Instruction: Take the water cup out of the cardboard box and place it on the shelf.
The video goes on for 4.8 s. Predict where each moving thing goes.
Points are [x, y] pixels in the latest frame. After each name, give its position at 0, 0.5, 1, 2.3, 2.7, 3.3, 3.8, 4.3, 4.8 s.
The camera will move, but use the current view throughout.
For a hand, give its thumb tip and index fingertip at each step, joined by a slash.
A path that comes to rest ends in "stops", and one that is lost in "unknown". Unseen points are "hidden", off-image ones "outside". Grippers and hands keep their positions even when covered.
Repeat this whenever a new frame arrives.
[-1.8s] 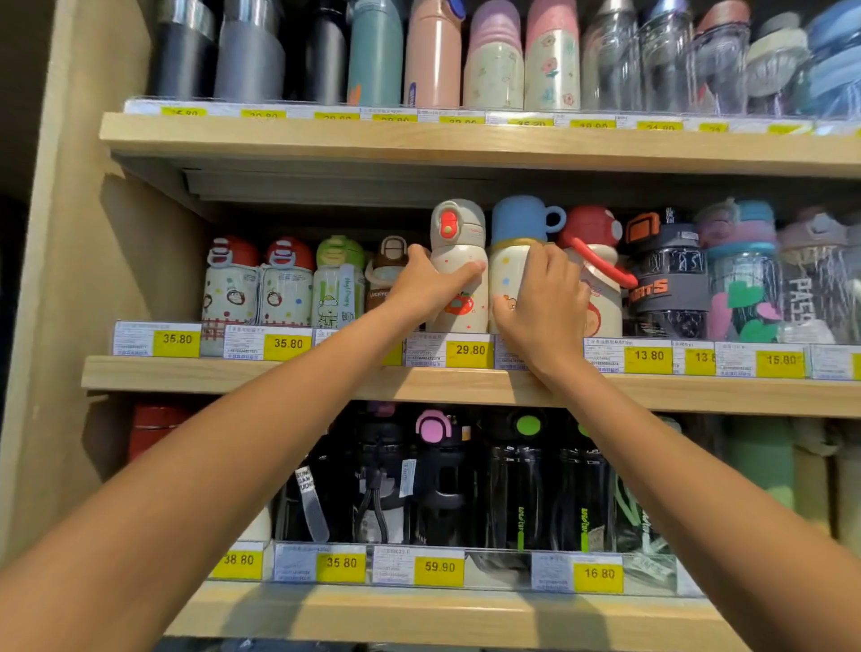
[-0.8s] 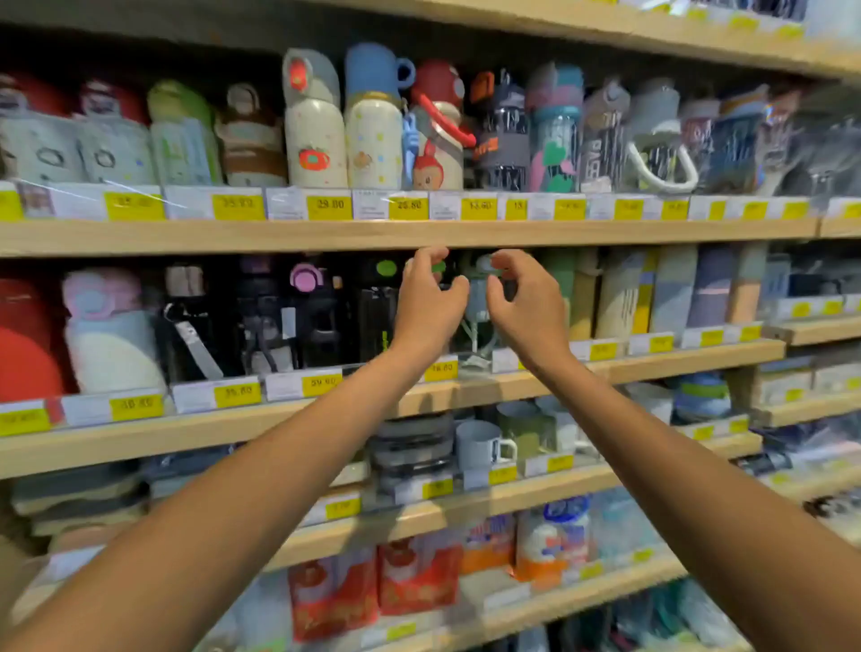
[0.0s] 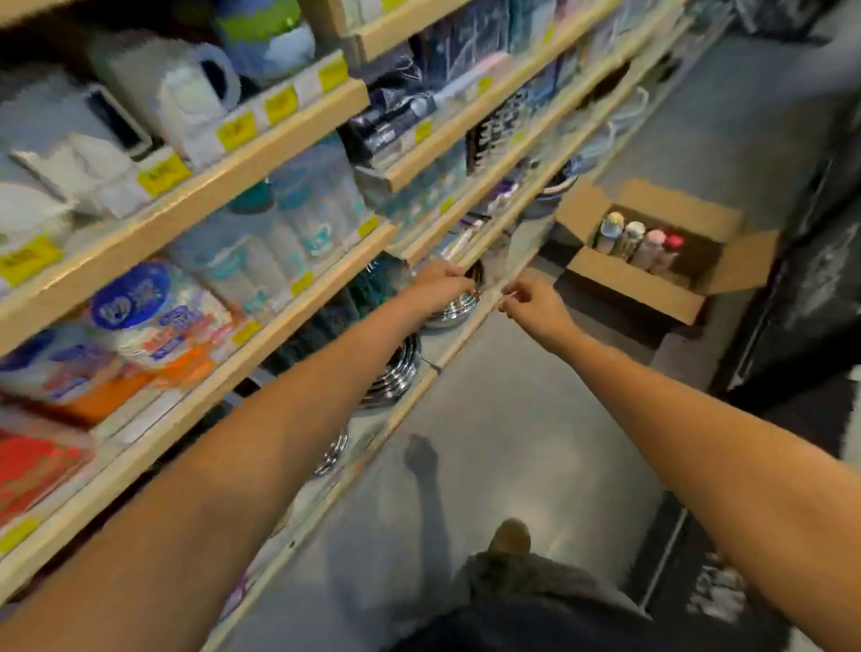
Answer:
cream bottle with red lid and green ring: [667, 253] [667, 253] [667, 253] [667, 253] [669, 252] [670, 246] [697, 188] [659, 158] [554, 204]
left hand: [473, 283]/[469, 283] [624, 237]/[623, 237] [745, 146]/[742, 145] [680, 238]/[669, 243] [654, 260]/[650, 260] [673, 246]/[657, 255] [706, 189]/[694, 196] [668, 158]/[655, 163] [560, 195]/[540, 200]
right hand: [505, 304]/[499, 299] [657, 256]/[649, 253] [765, 180]/[759, 181] [673, 254]/[682, 256] [653, 259]/[666, 261] [661, 257]/[665, 254] [692, 201]/[685, 197] [662, 168]/[649, 168] [567, 218]/[538, 221]

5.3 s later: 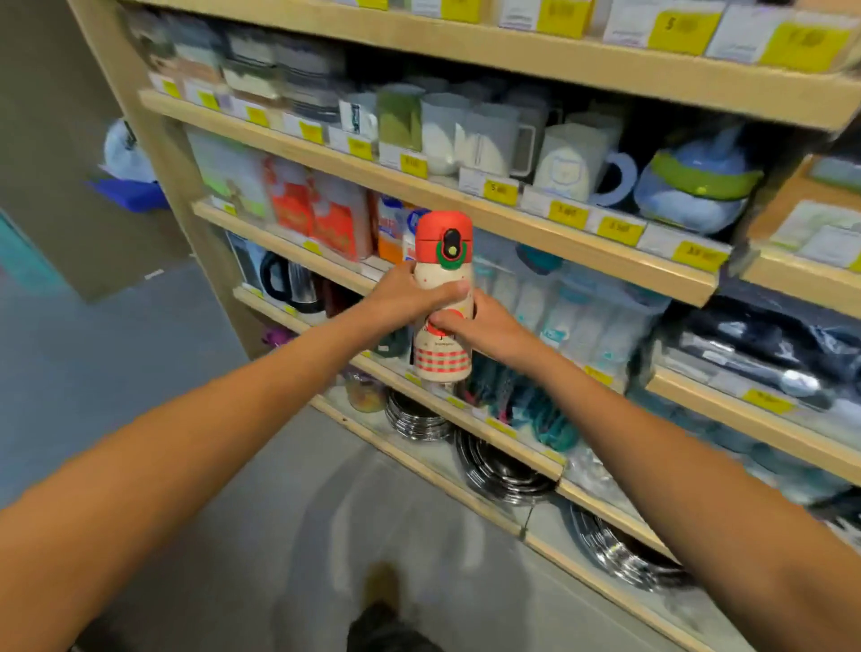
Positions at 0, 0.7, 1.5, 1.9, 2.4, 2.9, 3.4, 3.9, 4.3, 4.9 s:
cream bottle with red lid and green ring: [443, 296] [239, 67] outside outside outside outside outside hidden hidden hidden
left hand: [465, 290]/[456, 278] [253, 53]/[242, 54] outside outside outside outside outside [281, 5]/outside [423, 322]/[407, 319] outside
right hand: [430, 318]/[428, 297] [224, 84]/[233, 78] outside outside outside outside outside [320, 47]/[326, 36] [442, 360]/[463, 364] outside

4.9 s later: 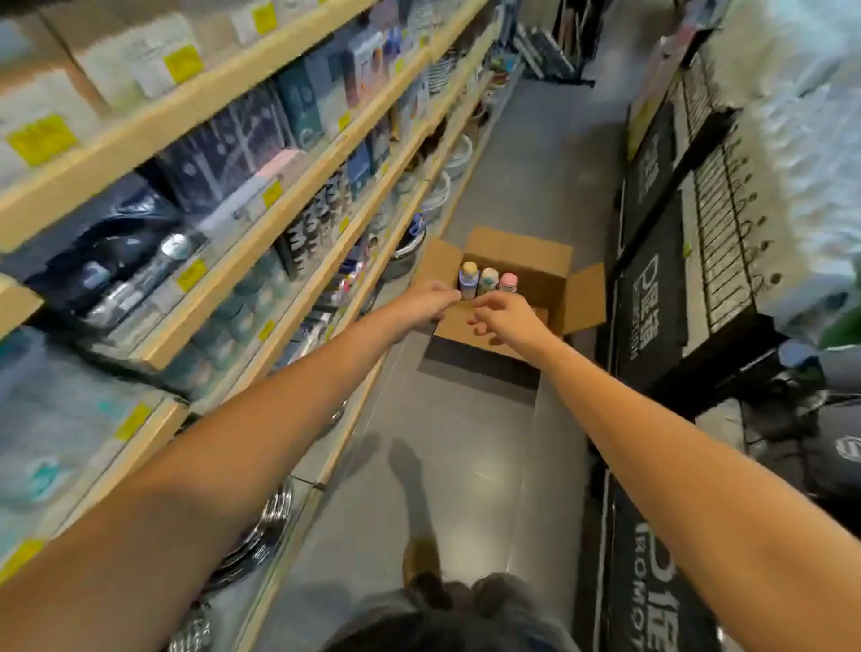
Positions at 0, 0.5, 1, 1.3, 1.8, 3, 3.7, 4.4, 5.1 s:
puppy-print bottle with pink lid: [507, 285] [507, 285] [507, 285] [507, 285] [507, 285] [516, 276] [474, 215] [263, 440] hidden
left hand: [461, 292]/[461, 296] [555, 215]/[557, 216] [548, 198]/[552, 192] [525, 222]/[523, 224] [510, 283]/[503, 281] [511, 274]/[508, 277] [474, 209]/[466, 208] [239, 428]/[222, 430] unknown
right hand: [479, 312]/[470, 309] [576, 219]/[569, 223] [574, 199]/[570, 201] [545, 227]/[547, 228] [512, 283]/[518, 283] [515, 276]/[518, 276] [480, 220]/[468, 221] [274, 455]/[224, 467] unknown

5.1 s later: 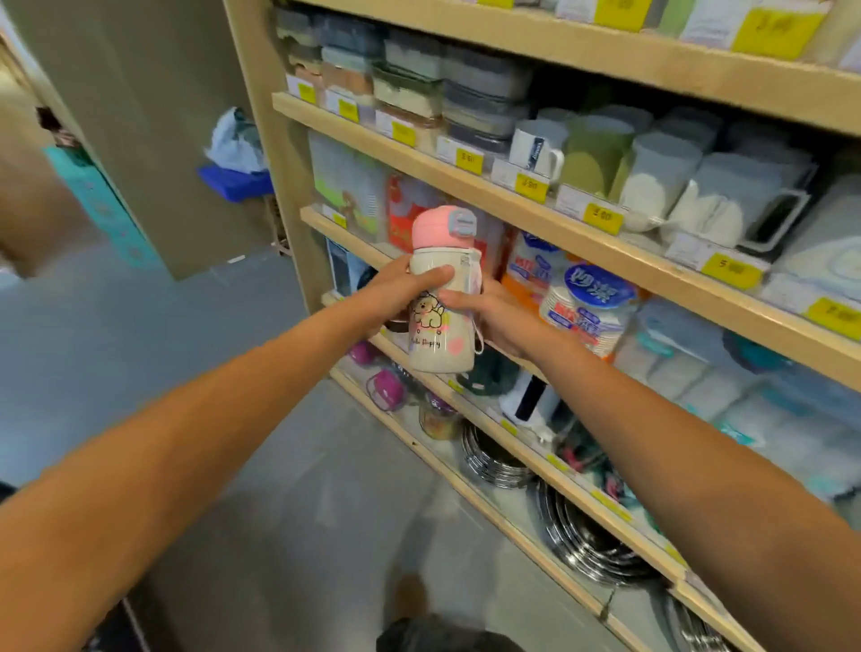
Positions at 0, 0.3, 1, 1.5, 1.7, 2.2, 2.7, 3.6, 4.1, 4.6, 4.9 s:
puppy-print bottle with pink lid: [444, 289] [349, 174] outside outside outside outside outside outside hidden hidden hidden
left hand: [454, 270]/[456, 270] [355, 151]/[359, 156] outside outside outside outside outside outside [698, 451]/[714, 442] outside unknown
right hand: [433, 301]/[431, 277] [345, 187]/[341, 166] outside outside outside outside outside outside [709, 500]/[716, 505] outside unknown

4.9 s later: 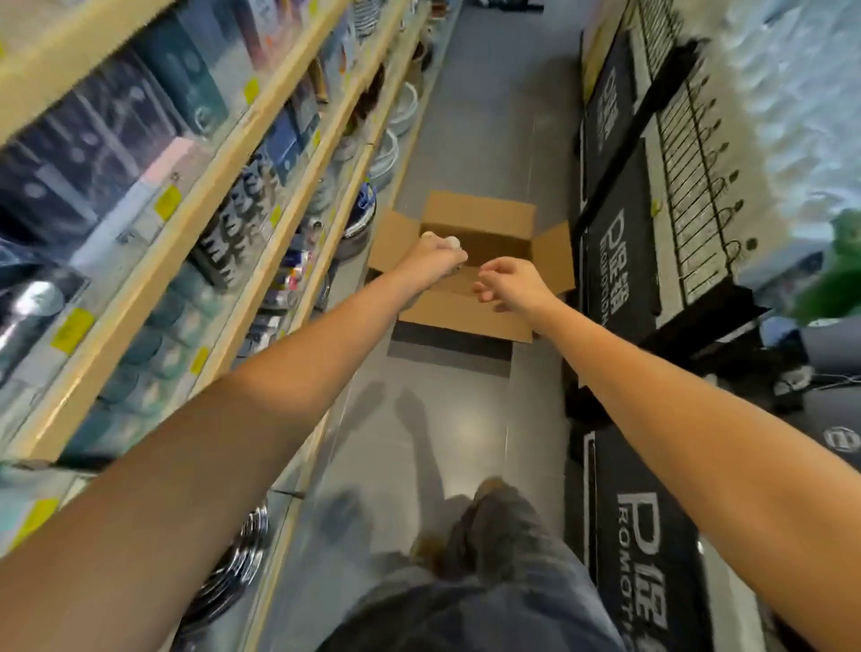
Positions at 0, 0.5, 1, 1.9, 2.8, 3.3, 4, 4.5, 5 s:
green-striped bottle with white lid and teal latch: [452, 243] [452, 243] [452, 243] [453, 249] [461, 222] [425, 228] outside outside hidden
left hand: [470, 253]/[466, 260] [494, 169]/[491, 171] [465, 190]/[463, 192] [449, 264]/[444, 255] [462, 217]/[455, 230] [422, 227]/[416, 229] outside outside unknown
right hand: [482, 273]/[473, 274] [507, 174]/[506, 178] [480, 201]/[483, 201] [450, 262]/[457, 252] [458, 232]/[457, 233] [427, 240]/[419, 231] outside outside unknown

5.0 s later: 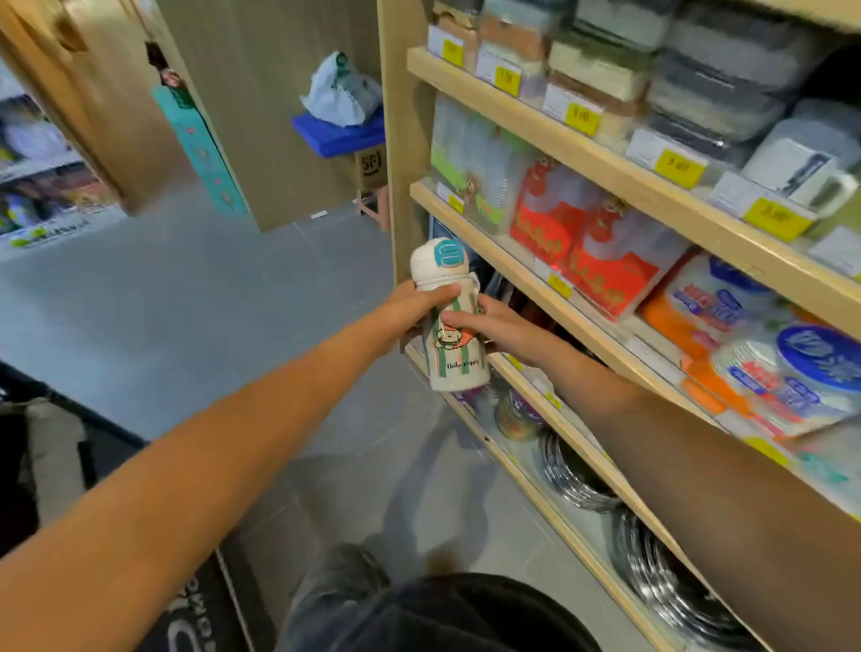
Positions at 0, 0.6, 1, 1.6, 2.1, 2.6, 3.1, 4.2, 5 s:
green-striped bottle with white lid and teal latch: [449, 316] [395, 117] outside outside outside outside outside hidden hidden
left hand: [459, 291]/[458, 290] [405, 85]/[414, 82] outside outside outside outside outside [732, 469]/[770, 454] outside
right hand: [438, 317]/[441, 307] [382, 110]/[404, 122] outside outside outside outside outside [808, 541]/[810, 525] outside

